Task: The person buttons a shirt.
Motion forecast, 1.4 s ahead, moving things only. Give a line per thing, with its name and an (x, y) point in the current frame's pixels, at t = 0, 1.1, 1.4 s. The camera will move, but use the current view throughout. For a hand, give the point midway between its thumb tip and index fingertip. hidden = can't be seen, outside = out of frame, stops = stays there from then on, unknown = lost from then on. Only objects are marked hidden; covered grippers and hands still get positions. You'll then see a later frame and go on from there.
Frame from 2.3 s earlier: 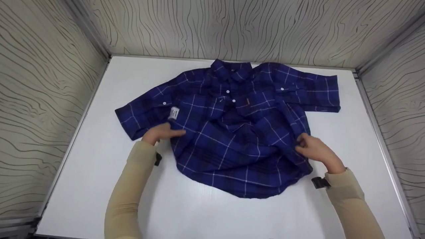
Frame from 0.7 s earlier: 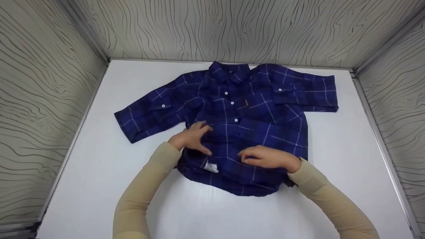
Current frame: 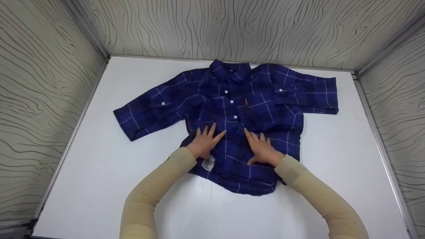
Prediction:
left hand: (224, 150) (224, 122) (223, 120)
right hand: (250, 152) (251, 126) (254, 123)

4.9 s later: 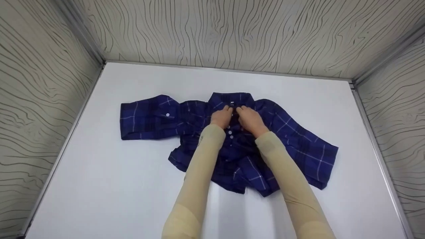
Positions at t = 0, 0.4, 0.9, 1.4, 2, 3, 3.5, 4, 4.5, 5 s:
left hand: (235, 122) (234, 118) (235, 117) (240, 111) (242, 116) (243, 117) (237, 105) (237, 105) (237, 119) (241, 125)
right hand: (245, 121) (248, 122) (250, 115) (241, 113) (243, 112) (244, 112) (242, 116) (245, 117) (246, 122) (247, 122)

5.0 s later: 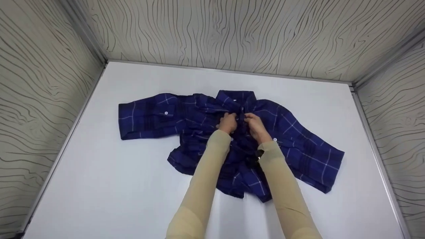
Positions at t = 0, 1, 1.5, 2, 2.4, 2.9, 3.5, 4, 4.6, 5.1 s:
right hand: (247, 123) (246, 125) (242, 126) (243, 128) (241, 126) (240, 130) (240, 130) (240, 130) (241, 127) (244, 121)

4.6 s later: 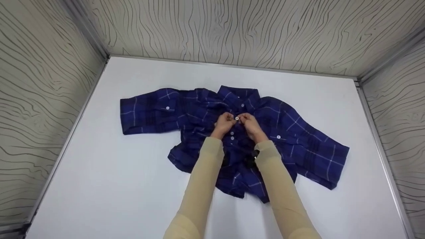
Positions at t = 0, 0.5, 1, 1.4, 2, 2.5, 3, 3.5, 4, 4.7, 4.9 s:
left hand: (240, 124) (241, 127) (245, 130) (244, 130) (238, 138) unknown
right hand: (243, 123) (246, 116) (245, 124) (250, 131) (250, 133) (249, 139) (242, 132) stops

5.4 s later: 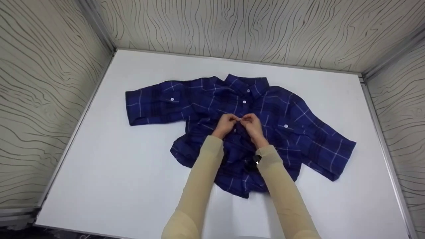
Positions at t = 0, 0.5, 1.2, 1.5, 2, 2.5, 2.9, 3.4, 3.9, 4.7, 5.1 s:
right hand: (246, 125) (248, 129) (249, 132) (249, 133) (253, 130) (246, 127) (245, 126) (245, 129) stops

